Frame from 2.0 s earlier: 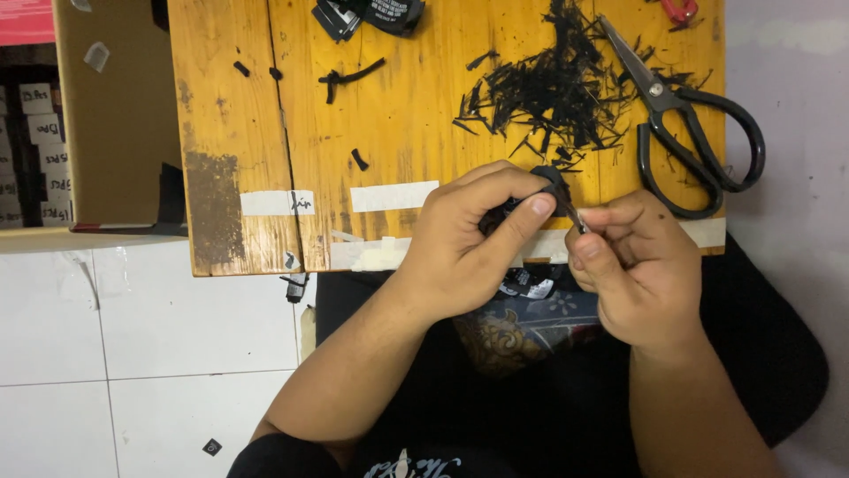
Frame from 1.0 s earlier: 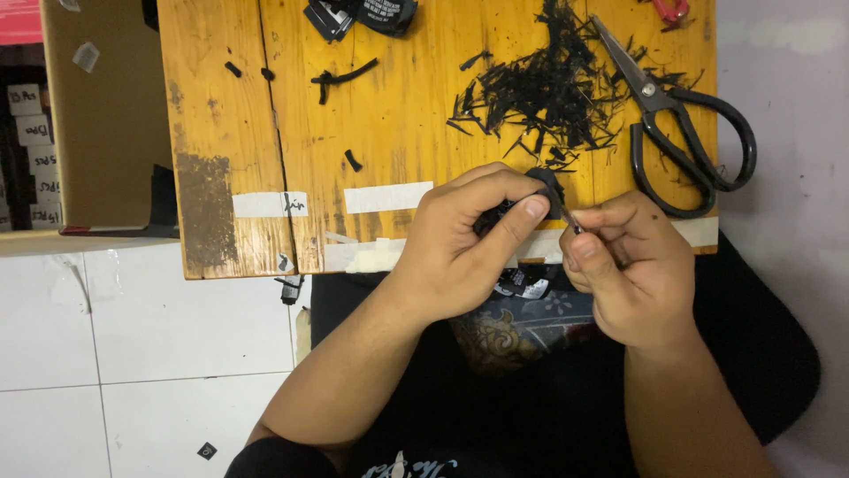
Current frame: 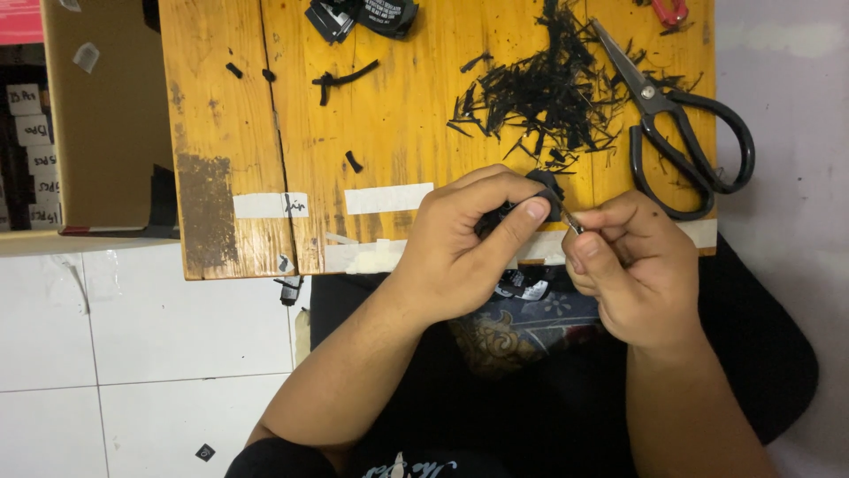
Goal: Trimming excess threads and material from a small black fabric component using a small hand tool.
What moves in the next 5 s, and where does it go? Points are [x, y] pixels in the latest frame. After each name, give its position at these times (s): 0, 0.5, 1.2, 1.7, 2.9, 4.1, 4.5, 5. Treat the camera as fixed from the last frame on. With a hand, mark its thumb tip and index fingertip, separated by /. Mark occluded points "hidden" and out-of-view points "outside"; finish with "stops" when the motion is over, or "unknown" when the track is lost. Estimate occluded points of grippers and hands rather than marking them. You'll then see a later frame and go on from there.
bundle of black fabric labels: [519, 203] [521, 205] [517, 203] [515, 189] [507, 200] [497, 202] [500, 204] [502, 208]
small thread snips: [574, 223] [593, 210] [603, 208] [605, 206] [634, 210] [575, 229] stops
left hand: [537, 211]/[546, 210] [538, 218]/[550, 222] [517, 229]/[547, 188] [526, 203]/[529, 162] [528, 199]/[531, 188] [526, 201]/[532, 190] [529, 203]/[531, 192] [529, 207]/[536, 202]
right hand: [582, 247]/[583, 224] [607, 235]/[608, 219] [618, 229]/[610, 204] [615, 225]/[611, 196] [631, 211]/[587, 195] [559, 243]/[582, 219] stops

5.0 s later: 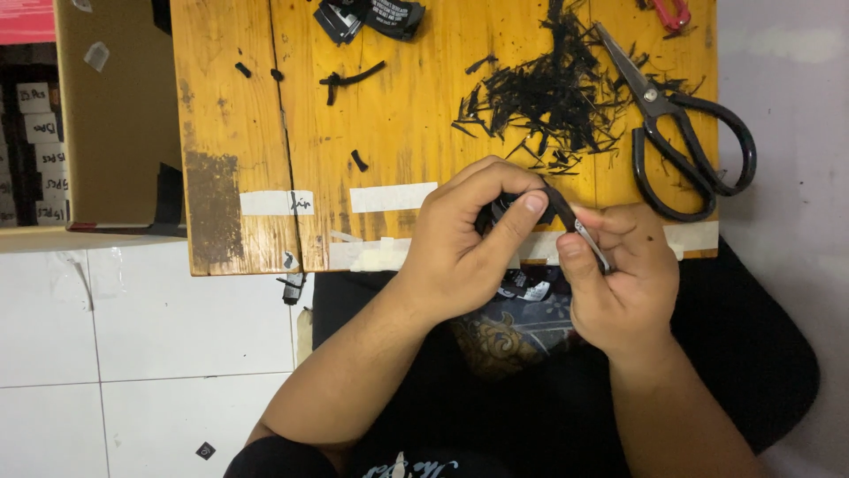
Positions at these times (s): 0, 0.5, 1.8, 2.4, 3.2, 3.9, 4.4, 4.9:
small thread snips: [578, 228] [590, 226] [572, 237] [574, 237] [604, 234] [575, 232] [575, 234] [586, 229]
left hand: [536, 205]/[543, 200] [537, 201]/[533, 188] [530, 195]/[540, 183] [533, 198]/[540, 184] [538, 208]/[547, 191] [528, 198]/[534, 180] [529, 203]/[538, 181] [532, 206]/[544, 185]
right hand: [564, 242]/[581, 221] [578, 243]/[594, 213] [547, 240]/[583, 217] [550, 240]/[582, 219] [572, 239]/[589, 211] [557, 240]/[582, 221] [557, 238]/[577, 221] [572, 235]/[584, 219]

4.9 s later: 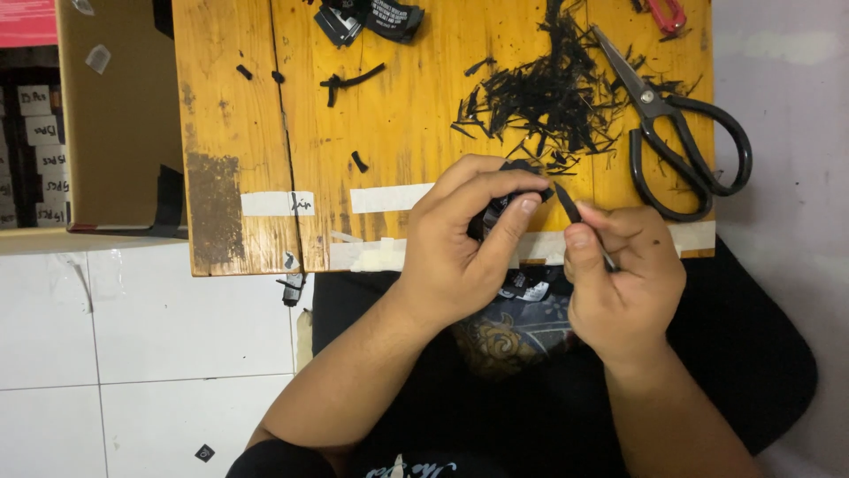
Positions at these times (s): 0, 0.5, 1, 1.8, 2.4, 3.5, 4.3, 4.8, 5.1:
bundle of black fabric labels: [504, 206] [524, 211] [519, 211] [536, 210] [552, 208] [540, 213] [516, 200] [514, 208] [517, 209]
small thread snips: [584, 227] [615, 231] [603, 237] [618, 223] [644, 206] [624, 224] [601, 214] [585, 225] [588, 223]
left hand: [530, 204]/[541, 183] [547, 234]/[563, 193] [536, 221]/[561, 195] [528, 232]/[576, 186] [549, 226]/[557, 195] [562, 228]/[566, 216] [536, 201]/[546, 197] [543, 210]/[552, 198] [547, 210]/[554, 198]
right hand: [570, 234]/[582, 218] [588, 239]/[601, 202] [539, 246]/[573, 216] [572, 221]/[588, 214] [602, 222]/[616, 202] [582, 232]/[595, 214] [603, 235]/[601, 207] [589, 246]/[587, 222] [584, 242]/[590, 220]

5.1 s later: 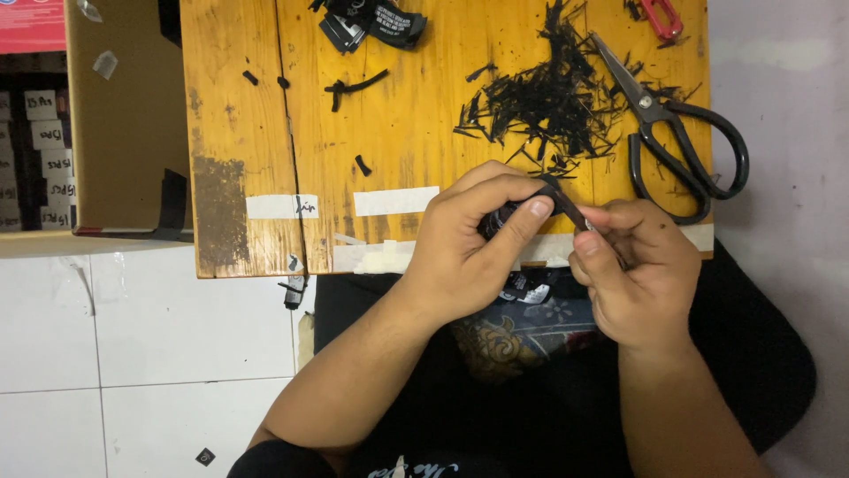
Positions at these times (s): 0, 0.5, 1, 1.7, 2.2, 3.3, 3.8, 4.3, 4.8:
bundle of black fabric labels: [515, 210] [516, 211] [514, 211] [522, 213] [519, 209] [525, 205] [533, 198] [537, 202] [530, 198]
small thread snips: [584, 224] [583, 224] [581, 226] [584, 227] [587, 223] [614, 226] [620, 223] [624, 224] [606, 255]
left hand: [543, 211]/[550, 199] [545, 213]/[555, 202] [545, 213]/[555, 202] [550, 216]/[562, 205] [547, 212]/[557, 201] [518, 239]/[545, 226] [511, 234]/[540, 189] [518, 238]/[545, 181] [511, 231]/[545, 187]
right hand: [580, 242]/[585, 221] [579, 243]/[585, 225] [581, 244]/[583, 225] [580, 243]/[584, 221] [589, 241]/[591, 221] [567, 229]/[578, 216] [579, 226]/[587, 217] [576, 222]/[590, 214] [557, 242]/[572, 233]

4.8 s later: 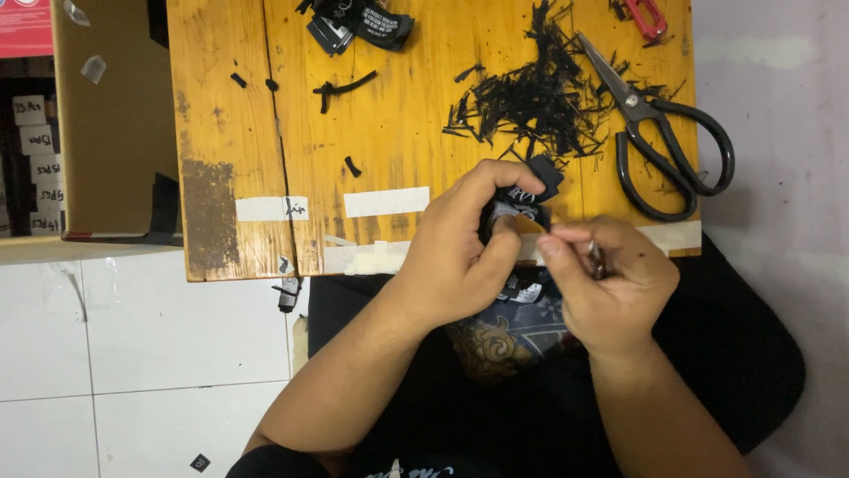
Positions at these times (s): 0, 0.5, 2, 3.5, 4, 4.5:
small thread snips: [596, 255] [611, 219] [610, 224] [601, 215] [604, 212] [627, 218]
left hand: [501, 232]/[533, 188] [517, 241]/[532, 243] [525, 221]/[540, 192] [523, 238]/[503, 232] [524, 230]/[523, 170] [514, 233]/[521, 167]
right hand: [548, 243]/[561, 233] [565, 221]/[574, 207] [555, 223]/[570, 219] [555, 218]/[563, 200] [534, 221]/[590, 193] [568, 215]/[582, 209]

